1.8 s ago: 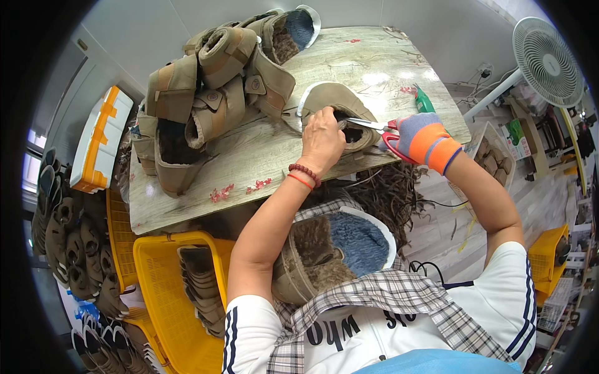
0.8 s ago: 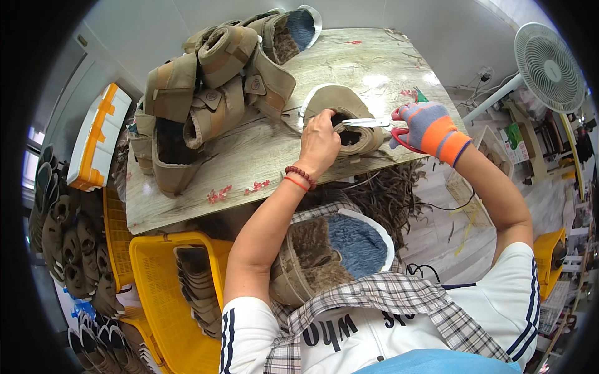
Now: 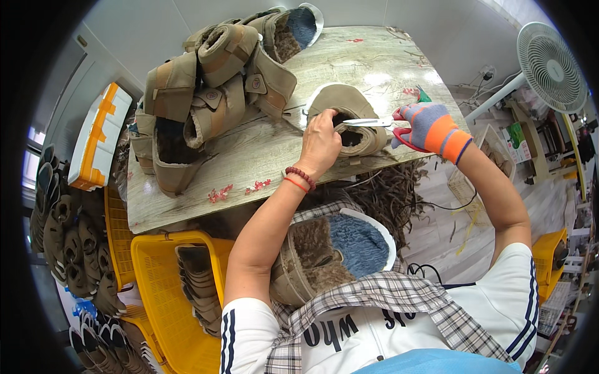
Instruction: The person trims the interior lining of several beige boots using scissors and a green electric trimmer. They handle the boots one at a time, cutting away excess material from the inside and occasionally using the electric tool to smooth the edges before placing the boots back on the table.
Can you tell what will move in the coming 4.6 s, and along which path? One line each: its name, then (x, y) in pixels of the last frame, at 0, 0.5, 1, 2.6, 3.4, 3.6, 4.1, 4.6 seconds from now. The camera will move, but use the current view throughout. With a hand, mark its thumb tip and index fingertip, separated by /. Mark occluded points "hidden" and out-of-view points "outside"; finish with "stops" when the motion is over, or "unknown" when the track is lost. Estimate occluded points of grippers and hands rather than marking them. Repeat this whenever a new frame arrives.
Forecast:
red-handled scissors: (388, 123) (389, 126) (393, 120) (376, 148) (339, 248) (337, 258) (395, 199) (349, 249)
beige fur-lined boot upper: (345, 116) (346, 116) (346, 117) (354, 131) (377, 188) (375, 189) (374, 221) (360, 263)
beige fur-lined boot upper: (328, 255) (328, 255) (328, 255) (328, 255) (328, 255) (328, 255) (328, 255) (291, 286)
right hand: (398, 134)/(404, 120) (393, 144)/(406, 123) (400, 143)/(414, 114) (354, 185)/(363, 151) (358, 249)/(349, 235) (356, 256)/(343, 246) (375, 228)/(382, 204) (338, 284)/(335, 262)

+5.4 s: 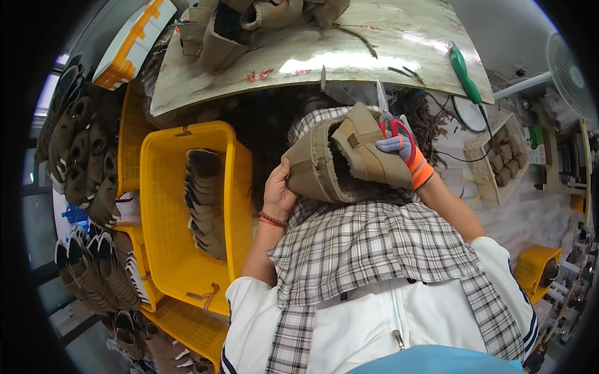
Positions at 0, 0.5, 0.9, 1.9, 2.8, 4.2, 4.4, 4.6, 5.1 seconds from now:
red-handled scissors: (387, 120) (371, 128) (375, 147) (427, 135) (424, 134) (307, 118) (312, 118) (312, 117) (320, 112)
beige fur-lined boot upper: (370, 150) (382, 147) (378, 149) (374, 148) (379, 152) (386, 176) stops
beige fur-lined boot upper: outside outside outside (267, 2) (260, 61) (288, 117) (287, 116) (288, 116) (295, 115)
left hand: (282, 158)/(299, 152) (289, 161)/(302, 151) (262, 142)/(265, 145) (236, 78)/(242, 63) (237, 133)/(223, 121) (227, 160)/(235, 145) (228, 160)/(236, 144) stops
right hand: (383, 140)/(374, 133) (350, 162)/(344, 135) (371, 156)/(364, 152) (417, 143)/(407, 139) (418, 156)/(421, 135) (335, 118)/(339, 105) (337, 116)/(341, 103) (338, 115)/(340, 102) (345, 115)/(348, 99)

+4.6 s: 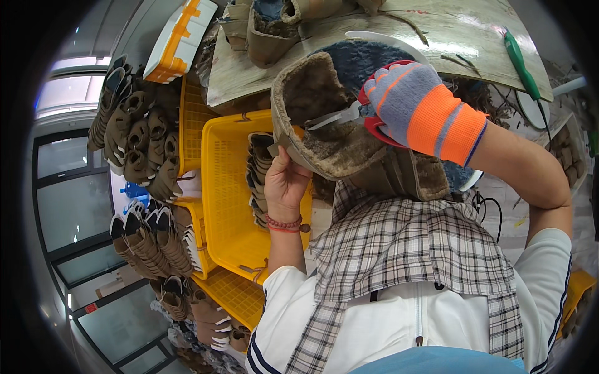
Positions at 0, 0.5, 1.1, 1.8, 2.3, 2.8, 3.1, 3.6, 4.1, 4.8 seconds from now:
red-handled scissors: (358, 112) (364, 107) (430, 76) (485, 70) (496, 141) (466, 131) (444, 127) (435, 142) (462, 141) (477, 139)
beige fur-lined boot upper: (432, 177) (432, 177) (432, 177) (432, 177) (432, 177) (408, 156) hidden hidden hidden hidden
beige fur-lined boot upper: (364, 164) (364, 164) (364, 164) (364, 164) (364, 164) (358, 160) (359, 163) (350, 162) (346, 164) (346, 164)
beige fur-lined boot upper: (337, 108) (344, 108) (393, 99) (426, 91) (476, 154) (446, 155) (443, 154) (441, 147) (445, 142) (440, 150)
beige fur-lined boot upper: (271, 34) (271, 34) (271, 34) (271, 34) (271, 34) (271, 34) (271, 34) (271, 34) (268, 30) (274, 95)
left hand: (279, 149)/(287, 134) (281, 147)/(289, 132) (312, 123)/(327, 108) (358, 104)/(369, 90) (319, 147)/(329, 146) (347, 148)/(364, 142) (350, 150)/(366, 145) (336, 147)/(346, 145) (274, 59)/(270, 60) (274, 134)/(273, 132)
right hand: (384, 110)/(385, 96) (390, 111)/(393, 94) (452, 88)/(451, 62) (469, 108)/(474, 77) (471, 159)/(481, 138) (446, 154)/(445, 129) (423, 152)/(421, 129) (422, 154)/(418, 140) (459, 152)/(442, 141) (471, 150)/(456, 136)

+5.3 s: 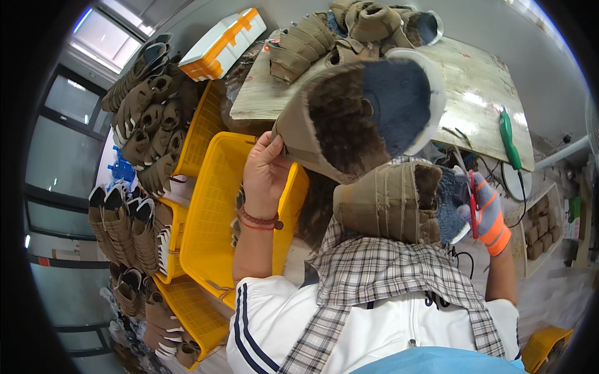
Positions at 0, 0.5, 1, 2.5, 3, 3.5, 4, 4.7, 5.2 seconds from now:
red-handled scissors: (471, 187) (431, 166) (391, 172) (434, 186) (441, 198) (472, 194) (473, 181) (400, 149) (368, 147)
beige fur-lined boot upper: (433, 203) (432, 222) (432, 222) hidden hidden hidden hidden hidden hidden
beige fur-lined boot upper: (358, 117) (367, 165) (362, 175) (439, 208) (446, 210) (448, 203) (442, 204) (444, 221) (444, 221)
beige fur-lined boot upper: hidden hidden hidden (287, 66) (287, 66) (330, 52) (292, 84) (342, 140) (340, 141)
left hand: (279, 138)/(286, 128) (296, 171)/(307, 160) (301, 180)/(313, 167) (401, 194)/(410, 162) (345, 111)/(345, 99) (310, 49)/(308, 44) (245, 119)/(257, 112) (287, 164)/(299, 157) (290, 163)/(303, 157)
right hand: (459, 204)/(464, 178) (447, 179)/(447, 157) (411, 179)/(413, 158) (413, 211)/(413, 191) (431, 204)/(424, 201) (466, 203)/(452, 194) (459, 194)/(458, 177) (412, 159)/(417, 141) (388, 157)/(392, 144)

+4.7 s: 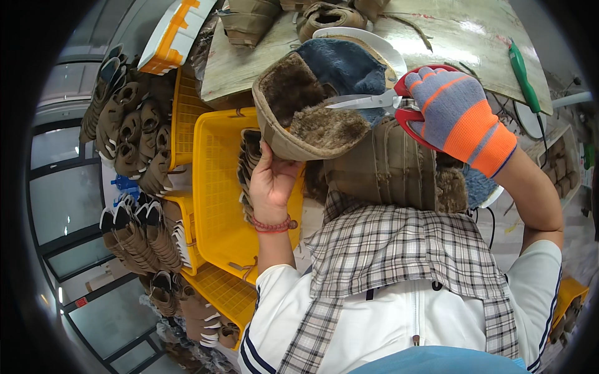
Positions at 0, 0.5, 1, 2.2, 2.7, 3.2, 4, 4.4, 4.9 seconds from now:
red-handled scissors: (393, 100) (350, 104) (338, 107) (535, 96) (476, 139) (457, 162) (513, 130) (422, 80) (354, 107)
beige fur-lined boot upper: (323, 95) (321, 97) (318, 99) (506, 107) (469, 177) (473, 174) (478, 172) (480, 195) (480, 195)
beige fur-lined boot upper: (330, 19) (330, 19) (330, 19) (330, 19) (330, 19) (330, 19) (300, 14) (338, 85) (333, 109)
left hand: (261, 143)/(276, 129) (264, 142)/(280, 128) (264, 143)/(279, 129) (430, 99)/(435, 78) (418, 198)/(415, 188) (417, 141)/(419, 126) (229, 52)/(237, 41) (257, 118)/(267, 104) (268, 140)/(277, 126)
right hand: (410, 111)/(413, 86) (379, 112)/(381, 95) (371, 116)/(367, 109) (495, 107)/(508, 74) (453, 166)/(455, 148) (443, 165)/(441, 150) (498, 150)/(499, 127) (436, 99)/(437, 72) (383, 107)/(379, 86)

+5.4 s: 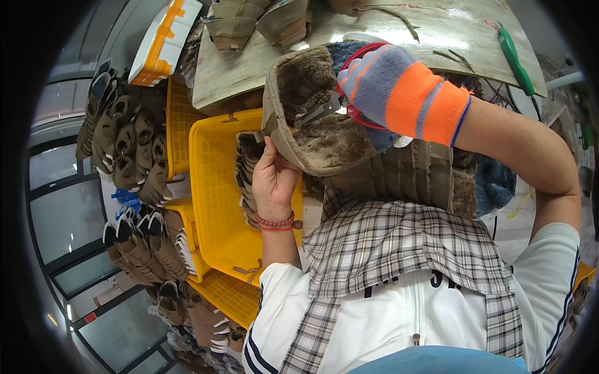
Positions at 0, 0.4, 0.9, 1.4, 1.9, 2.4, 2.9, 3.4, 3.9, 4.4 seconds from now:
red-handled scissors: (337, 104) (387, 40) (580, 183) (472, 151) (500, 160) (530, 142) (429, 82) (342, 114) (334, 118) (352, 86)
beige fur-lined boot upper: (326, 108) (343, 91) (533, 168) (488, 175) (494, 171) (492, 169) (496, 186) stops
beige fur-lined boot upper: (284, 22) (284, 22) (284, 22) (284, 22) (284, 22) (223, 46) (238, 138) (279, 132) (289, 124) (290, 122)
left hand: (261, 142)/(273, 126) (270, 121)/(283, 104) (450, 176)/(469, 157) (436, 187)/(440, 180) (289, 49)/(303, 51) (241, 87)/(247, 73) (254, 177)/(254, 151) (268, 171)/(273, 157) (272, 171)/(275, 149) (272, 166)/(276, 146)
right hand: (369, 98)/(361, 89) (382, 78)/(396, 52) (550, 178)/(556, 142) (450, 174)/(456, 147) (492, 171)/(477, 165) (525, 160)/(510, 142) (443, 105)/(439, 72) (373, 111)/(365, 87) (362, 111)/(360, 95) (377, 84)/(369, 60)

